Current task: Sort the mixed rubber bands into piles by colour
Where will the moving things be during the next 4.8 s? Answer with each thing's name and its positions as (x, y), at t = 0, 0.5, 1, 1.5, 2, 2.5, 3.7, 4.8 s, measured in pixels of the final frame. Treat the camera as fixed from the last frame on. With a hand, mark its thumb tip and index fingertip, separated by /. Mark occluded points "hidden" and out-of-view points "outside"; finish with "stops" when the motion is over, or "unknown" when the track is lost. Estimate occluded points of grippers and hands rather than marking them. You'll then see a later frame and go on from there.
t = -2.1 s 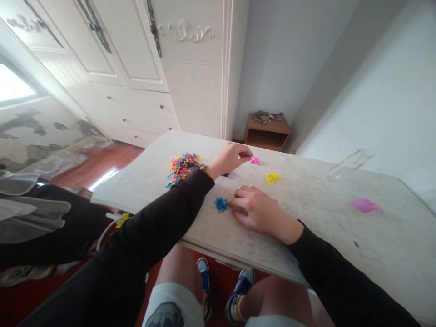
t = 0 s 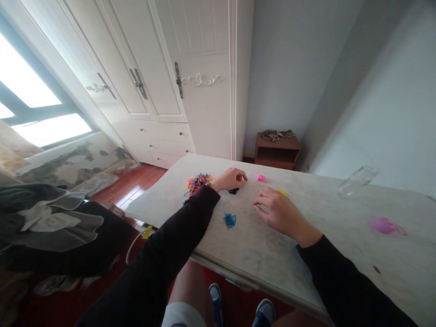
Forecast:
left hand: (243, 183)/(247, 183) (222, 167)/(225, 165) (192, 188)/(189, 188) (190, 185)/(184, 184) (190, 188)/(186, 183) (184, 188)/(185, 188) (195, 180)/(194, 181) (261, 186)/(262, 185)
right hand: (256, 205)/(256, 210) (264, 199)/(263, 204) (270, 197)/(267, 202) (271, 195)/(268, 198) (271, 196)/(268, 198) (270, 197)/(267, 199) (272, 196)/(269, 199) (266, 188)/(266, 192)

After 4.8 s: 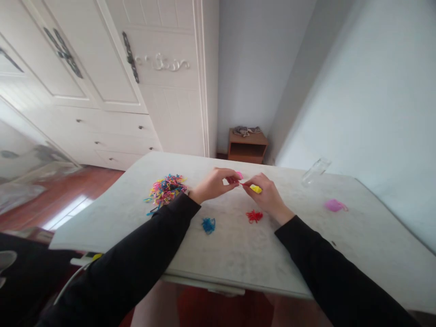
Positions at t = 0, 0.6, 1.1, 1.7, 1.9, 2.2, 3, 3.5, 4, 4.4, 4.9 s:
red rubber band: (241, 184) (243, 185) (243, 184) (244, 185) (245, 184) (246, 186) (255, 207) hidden hidden hidden hidden
left hand: (239, 183)/(240, 182) (242, 187)/(243, 186) (241, 183)/(242, 181) (242, 185)/(243, 185) (243, 186)/(244, 186) (244, 185)/(242, 187) (243, 188)/(241, 190) stops
right hand: (244, 185)/(244, 189) (245, 184)/(248, 190) (247, 186)/(250, 192) (248, 186)/(250, 191) (247, 185)/(248, 190) (249, 187)/(251, 193) (261, 205)/(262, 209) (263, 208)/(265, 211) (259, 206)/(264, 211) (256, 200)/(267, 211) (252, 197)/(262, 207)

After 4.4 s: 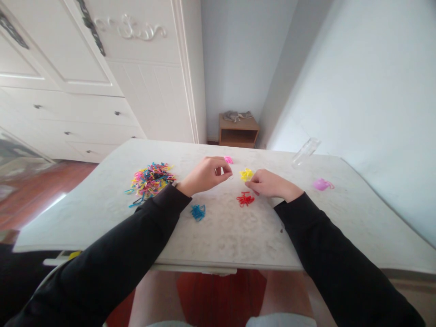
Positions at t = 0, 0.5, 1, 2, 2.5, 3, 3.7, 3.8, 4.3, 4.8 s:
pink rubber band: (232, 174) (232, 175) (233, 175) (234, 171) (219, 156) (226, 157) hidden hidden hidden hidden
left hand: (230, 174)/(229, 177) (230, 176)/(230, 178) (231, 176)/(230, 178) (231, 173)/(232, 173) (219, 155)/(218, 157) (226, 155)/(224, 158) (154, 162)/(155, 163) (153, 167)/(153, 167) (151, 163)/(153, 164) (144, 169)/(149, 163)
right hand: (246, 185)/(258, 195) (242, 181)/(252, 191) (243, 180)/(249, 187) (240, 172)/(239, 175) (246, 167)/(245, 172) (246, 170)/(247, 176) stops

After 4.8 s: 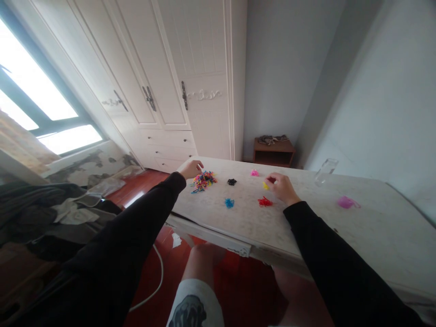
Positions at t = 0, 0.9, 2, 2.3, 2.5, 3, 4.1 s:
left hand: (200, 173)/(202, 170) (198, 176)/(202, 174) (198, 176)/(199, 175) (199, 177)/(201, 176) (199, 177)/(202, 177) (199, 173)/(200, 175) (228, 173)/(232, 168)
right hand: (266, 180)/(267, 184) (265, 182)/(266, 186) (214, 184)/(210, 182) (205, 184)/(199, 177) (206, 184)/(202, 180) (264, 170)/(269, 176) (262, 175)/(264, 177)

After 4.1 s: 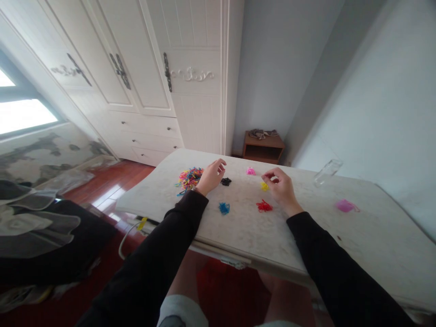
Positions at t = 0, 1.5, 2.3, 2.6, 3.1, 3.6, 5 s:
blue rubber band: (263, 177) (260, 180) (261, 178) (261, 177) (254, 180) (228, 203) hidden
red rubber band: hidden hidden hidden hidden (231, 172) (232, 173) (238, 184)
left hand: (222, 171)/(226, 166) (224, 174)/(228, 169) (226, 169)/(228, 167) (228, 171)/(229, 171) (231, 172)/(228, 173) (233, 173)/(230, 174) (239, 184)/(236, 181)
right hand: (263, 176)/(264, 179) (260, 179)/(262, 182) (260, 177)/(261, 180) (260, 177)/(261, 180) (255, 183)/(255, 180) (234, 204)/(231, 207) (245, 192)/(240, 185)

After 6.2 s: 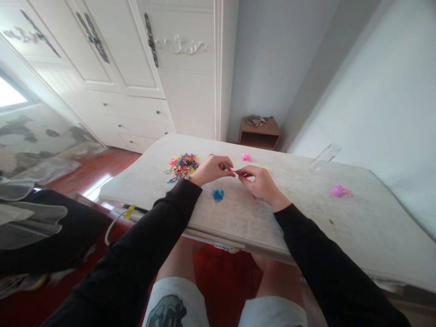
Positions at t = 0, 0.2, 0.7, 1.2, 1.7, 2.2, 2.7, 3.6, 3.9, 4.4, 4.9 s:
red rubber band: (235, 174) (248, 166) (259, 188) hidden hidden hidden hidden hidden hidden hidden hidden
red rubber band: hidden hidden hidden hidden hidden hidden hidden hidden (206, 150) (232, 161) (239, 173)
left hand: (236, 175)/(231, 170) (235, 175)/(230, 170) (234, 167)/(228, 169) (227, 164)/(226, 167) (193, 160)/(197, 153) (190, 150)/(192, 145) (190, 147)/(190, 144) (200, 144)/(193, 144) (205, 150)/(197, 145) (227, 164)/(223, 149) (239, 177)/(243, 159)
right hand: (240, 176)/(235, 175) (251, 169)/(251, 169) (264, 187)/(260, 188) (261, 175)/(261, 179) (260, 176)/(260, 179) (260, 177)/(260, 181) (259, 179)/(259, 184) (259, 180)/(258, 185) (259, 180)/(257, 184) (251, 172)/(250, 175) (241, 174)/(240, 177)

